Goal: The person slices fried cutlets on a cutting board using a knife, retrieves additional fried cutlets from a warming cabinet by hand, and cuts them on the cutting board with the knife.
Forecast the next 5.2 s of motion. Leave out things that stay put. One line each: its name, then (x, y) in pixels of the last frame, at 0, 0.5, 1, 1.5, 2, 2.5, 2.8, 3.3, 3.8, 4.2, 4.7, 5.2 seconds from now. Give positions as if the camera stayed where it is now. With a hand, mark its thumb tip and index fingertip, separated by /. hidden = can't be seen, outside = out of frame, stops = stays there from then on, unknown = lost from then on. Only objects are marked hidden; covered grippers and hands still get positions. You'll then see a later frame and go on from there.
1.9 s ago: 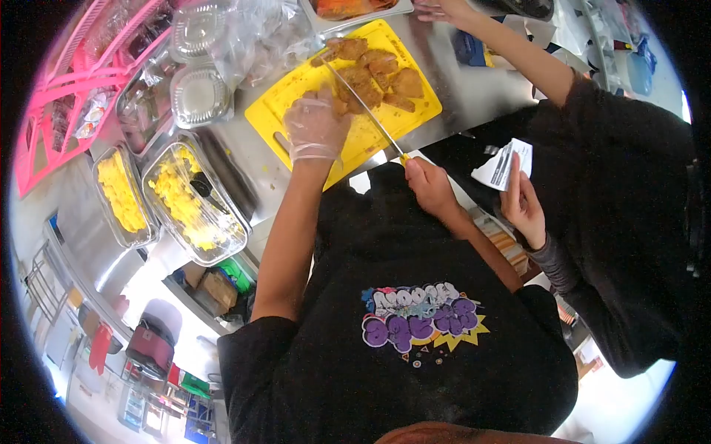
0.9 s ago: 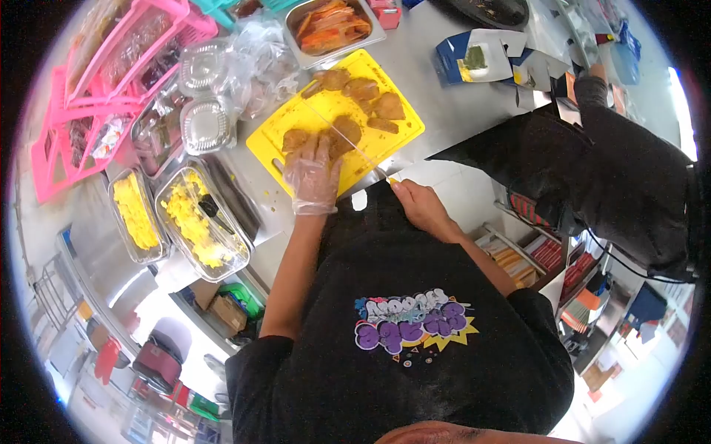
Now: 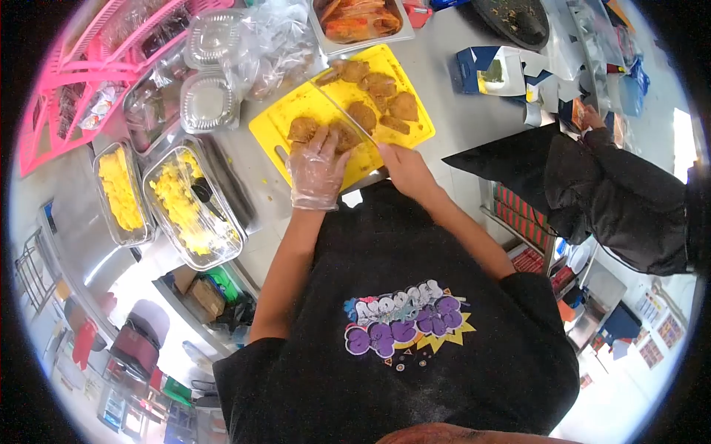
yellow-handled knife: (347, 115) (351, 139) (342, 134) (328, 125) (384, 124) (384, 135) (377, 129) (366, 128) (370, 118) (391, 116) (401, 112) (404, 114)
fried cutlet piece: (343, 137) (342, 137) (337, 137) (337, 141) (328, 137) (334, 138) (342, 140) (347, 126) (353, 123) (355, 128) (389, 124) (389, 124)
fried cutlet slice: hidden hidden hidden hidden hidden hidden hidden hidden hidden (346, 123) (398, 200) (417, 216)
left hand: (346, 156)/(335, 134) (345, 154)/(335, 131) (347, 156)/(331, 138) (342, 159)/(331, 137) (329, 151)/(324, 137) (339, 154)/(332, 138) (350, 158)/(341, 135) (361, 136)/(348, 118) (365, 131)/(343, 113) (358, 130)/(347, 113) (399, 204)/(376, 167) (425, 221)/(415, 181)
right hand: (381, 146)/(381, 157) (394, 183)/(401, 193) (386, 172)/(388, 183) (361, 151)/(363, 162) (420, 180)/(417, 197) (418, 181)/(417, 198) (415, 173)/(415, 187) (410, 168)/(417, 180) (406, 149)/(406, 166) (426, 169)/(422, 188) (429, 169)/(424, 189) (432, 173)/(426, 192)

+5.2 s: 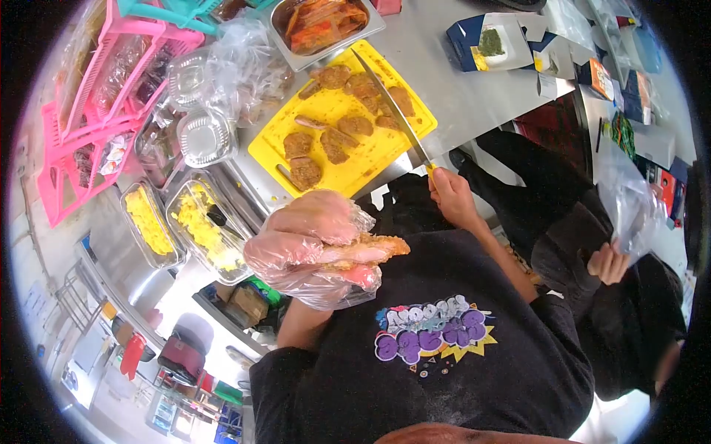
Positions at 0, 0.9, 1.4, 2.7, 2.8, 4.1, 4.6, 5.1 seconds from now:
yellow-handled knife: (396, 111) (395, 103) (397, 101) (386, 134) (374, 128) (363, 118) (394, 117) (393, 127)
fried cutlet piece: (334, 147) (334, 147) (334, 147) hidden hidden (319, 146) (327, 138) (332, 133)
fried cutlet slice: (364, 251) (368, 253) (365, 260) (327, 119) (328, 118) (333, 115) stops
left hand: (385, 250)/(347, 218) (375, 231)/(319, 202) (370, 241)/(313, 206) (351, 136)/(324, 115) (351, 138)/(326, 115) (338, 153)/(322, 140) (333, 146)/(313, 132) (338, 141)/(316, 134)
right hand: (435, 170)/(433, 191) (436, 165)/(433, 186) (436, 164)/(433, 184) (430, 167)/(434, 179) (423, 168)/(427, 182) (408, 147)/(414, 166) (441, 167)/(439, 188) (441, 172)/(438, 184)

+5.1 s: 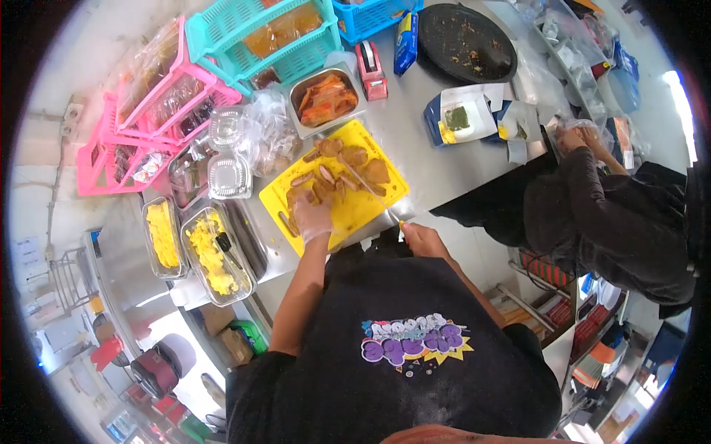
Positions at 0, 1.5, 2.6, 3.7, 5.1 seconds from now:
yellow-handled knife: (369, 189) (371, 188) (388, 182) (344, 210) (328, 199)
left hand: (327, 197)/(312, 190) (305, 186)/(299, 183) (320, 175)/(305, 180) (326, 211)/(312, 205) (330, 210)/(322, 208)
right hand: (404, 226)/(405, 238) (406, 228)/(409, 248) (418, 231)/(416, 249) (378, 233)/(387, 245) (365, 219)/(373, 239)

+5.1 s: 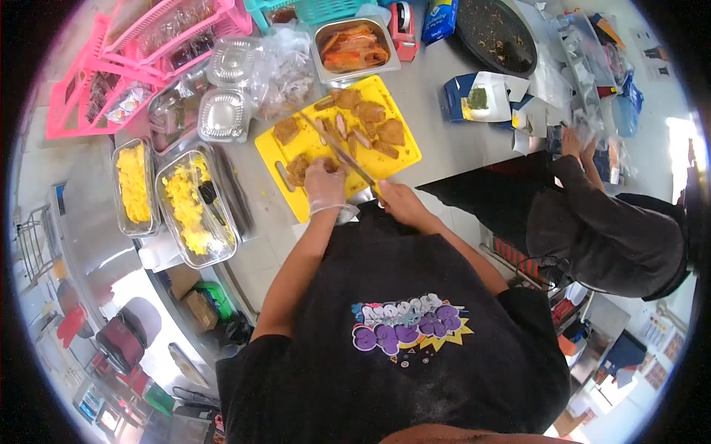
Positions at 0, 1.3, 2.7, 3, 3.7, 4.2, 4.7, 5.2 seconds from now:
yellow-handled knife: (341, 153) (398, 140) (417, 132) (411, 131) (404, 136) (407, 136) (409, 145) (382, 147)
round fried cutlet: (320, 168) (324, 182) (298, 168) stops
bunch of fried cutlet slices: hidden (367, 141) (351, 133) (349, 133) (354, 136) (354, 146) (359, 141) (351, 147)
left hand: (339, 166)/(329, 162) (355, 189)/(335, 166) (356, 125)/(330, 117) (351, 123)/(339, 113) (356, 128)/(344, 112) (331, 134)/(323, 121) (376, 147)/(353, 130) (364, 158)/(341, 135)
right hand: (382, 180)/(383, 202) (425, 191)/(417, 212) (435, 187)/(427, 205) (430, 185)/(424, 205) (425, 187)/(415, 204) (427, 189)/(417, 206) (427, 190)/(419, 206) (419, 194)/(415, 202)

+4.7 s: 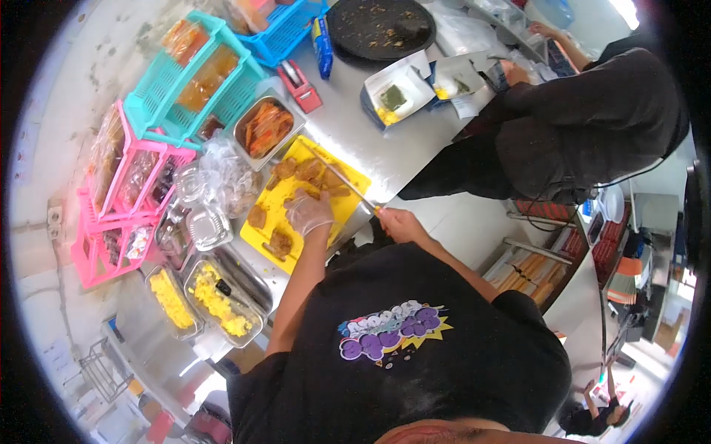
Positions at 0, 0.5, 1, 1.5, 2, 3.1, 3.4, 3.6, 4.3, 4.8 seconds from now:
yellow-handled knife: (345, 181) (313, 206) (299, 213) (298, 204) (301, 201) (259, 231) (271, 227) (277, 211) hidden hidden
bunch of fried cutlet slices: (311, 198) (309, 205) (310, 210) (312, 208) (311, 203) (300, 204) (284, 199) (254, 221) (261, 216) (238, 247)
left hand: (325, 196)/(301, 193) (321, 209)/(295, 201) (300, 207)/(283, 198) (295, 197)/(283, 195) (324, 209)/(294, 192) (312, 213)/(307, 201) (290, 201)/(285, 192) (236, 211)/(241, 197) (213, 224)/(224, 174) (193, 243)/(203, 199)
right hand: (379, 210)/(384, 226) (368, 220)/(377, 225) (367, 221)/(375, 229) (371, 216)/(375, 221) (375, 214)/(387, 230) (361, 234)/(370, 246) (370, 235)/(377, 246) (369, 220)/(376, 228) (354, 216)/(357, 197) (355, 217)/(360, 199)

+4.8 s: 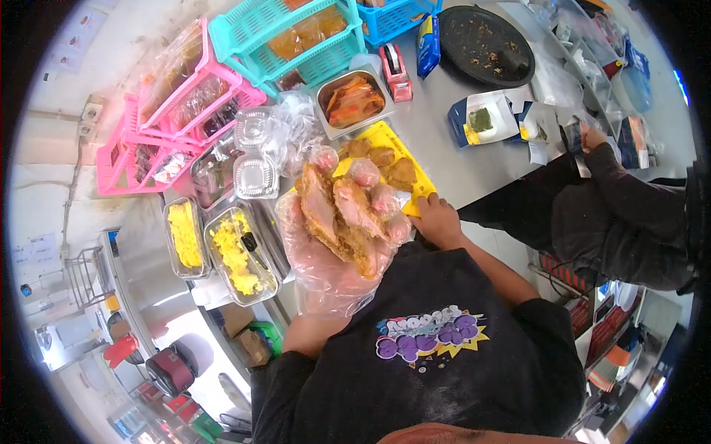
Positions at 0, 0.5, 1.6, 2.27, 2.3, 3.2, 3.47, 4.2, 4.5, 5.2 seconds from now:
yellow-handled knife: hidden (367, 194) (367, 194) (367, 194) (367, 194) (337, 191) (342, 188) (345, 184) (346, 185) (371, 187)
round fried cutlet: (325, 219) (325, 219) (325, 219) (325, 219) (325, 219) (325, 219) (329, 221) (325, 226) (325, 213) (358, 206)
bunch of fried cutlet slices: (339, 218) (319, 217) (361, 166) (357, 183) stops
left hand: (286, 195)/(320, 150) (275, 193)/(307, 165) (374, 171)/(363, 162) (326, 202)/(318, 199) (325, 203)/(317, 199) (296, 221)/(295, 208) (325, 229)/(311, 224) (333, 231)/(302, 217) (333, 223)/(312, 208) (310, 185)/(304, 173)
right hand: (411, 220)/(422, 204) (411, 217)/(421, 205) (413, 218)/(420, 206) (411, 222)/(417, 209) (411, 222)/(417, 209) (415, 225)/(414, 221) (416, 225)/(416, 220) (419, 221)/(419, 219) (420, 221)/(419, 219) (422, 222)/(422, 214)

